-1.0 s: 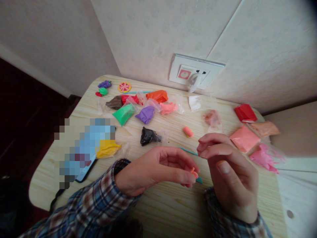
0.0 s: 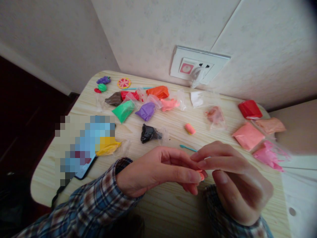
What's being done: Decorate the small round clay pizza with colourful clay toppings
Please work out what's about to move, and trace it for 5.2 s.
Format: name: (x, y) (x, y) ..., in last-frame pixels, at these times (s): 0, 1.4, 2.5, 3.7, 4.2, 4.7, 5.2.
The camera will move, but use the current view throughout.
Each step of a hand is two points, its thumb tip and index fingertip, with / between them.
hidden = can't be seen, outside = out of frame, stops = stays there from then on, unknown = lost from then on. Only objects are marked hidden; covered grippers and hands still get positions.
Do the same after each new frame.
small flat coral clay piece: (201, 175) (200, 175) (201, 178) (197, 167) (196, 166) (196, 155) (190, 153)
left hand: (206, 181)/(203, 177) (206, 180)/(202, 176) (202, 184)/(203, 177) (206, 176)/(201, 170) (206, 175)/(194, 166) (189, 153)/(185, 146) (195, 157)/(188, 158)
right hand: (212, 174)/(199, 170) (208, 174)/(197, 171) (210, 176)/(198, 174) (209, 172)/(202, 161) (198, 169)/(197, 165) (200, 158)/(197, 154) (203, 151)/(201, 146)

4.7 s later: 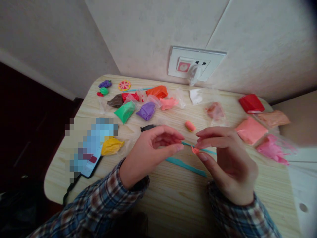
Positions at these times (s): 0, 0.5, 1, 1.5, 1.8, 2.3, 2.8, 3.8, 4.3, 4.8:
small flat coral clay piece: (196, 151) (190, 149) (186, 151) (179, 150) (177, 148) stops
small clear bag of coral clay: (169, 103) (169, 103) (169, 103) (169, 103) (169, 103) (169, 103) (172, 102) (190, 127) (191, 133) (197, 133)
thin teal sculpting spoon: (200, 149) (200, 149) (200, 149) (200, 149) (200, 149) (200, 149) (202, 148) (241, 134) (233, 137) (227, 137)
left hand: (188, 148)/(184, 142) (194, 153)/(188, 154) (186, 152)/(184, 155) (178, 150)/(178, 155) (177, 150)/(177, 154) (176, 149)/(176, 152) (171, 109)/(179, 94) (191, 126)/(193, 125) (199, 130)/(200, 131) (199, 129)/(211, 124)
right hand: (199, 153)/(196, 150) (203, 147)/(199, 141) (193, 130)/(192, 124) (194, 133)/(190, 126) (210, 130)/(208, 121) (222, 130)/(219, 121) (199, 149)/(197, 145) (227, 143)/(224, 143) (218, 146)/(216, 146) (218, 145)/(215, 148)

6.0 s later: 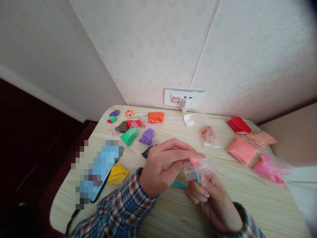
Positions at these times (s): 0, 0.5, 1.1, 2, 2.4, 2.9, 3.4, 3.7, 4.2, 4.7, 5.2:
small clear bag of coral clay: (198, 166) (196, 164) (179, 146) (166, 133) stops
thin teal sculpting spoon: (198, 178) (198, 177) (210, 167) (199, 161) (199, 159) (212, 155) (208, 156) stops
tiny coral clay bit: hidden hidden (209, 151) (188, 149) (184, 145) (182, 145) (180, 154) (179, 159) (177, 158) (180, 159) (188, 168)
left hand: (192, 158)/(205, 160) (192, 157)/(201, 160) (171, 142)/(180, 140) (195, 155)/(189, 152) (184, 147)/(185, 147) (182, 145)/(182, 146) (184, 155)/(185, 153) (187, 163)/(180, 153) (185, 164)/(180, 151) (185, 162)/(182, 152) (190, 170)/(192, 153)
right hand: (200, 174)/(202, 194) (200, 173)/(199, 189) (209, 162)/(209, 173) (205, 163)/(202, 167) (205, 165)/(203, 166) (211, 156)/(211, 150) (214, 157)/(211, 149) (214, 157)/(209, 150) (214, 158)/(208, 152) (212, 159)/(205, 153) (194, 171)/(187, 165)

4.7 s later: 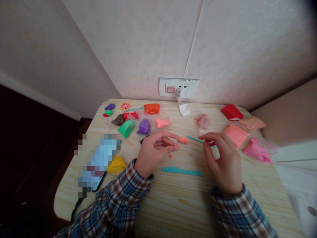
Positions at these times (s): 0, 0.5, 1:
tiny coral clay bit: (176, 145) (183, 153) (186, 152)
left hand: (180, 148)/(178, 139) (185, 155)/(187, 140) (189, 159)/(187, 149)
right hand: (206, 143)/(200, 139) (189, 155)/(183, 150) (191, 154)/(187, 152)

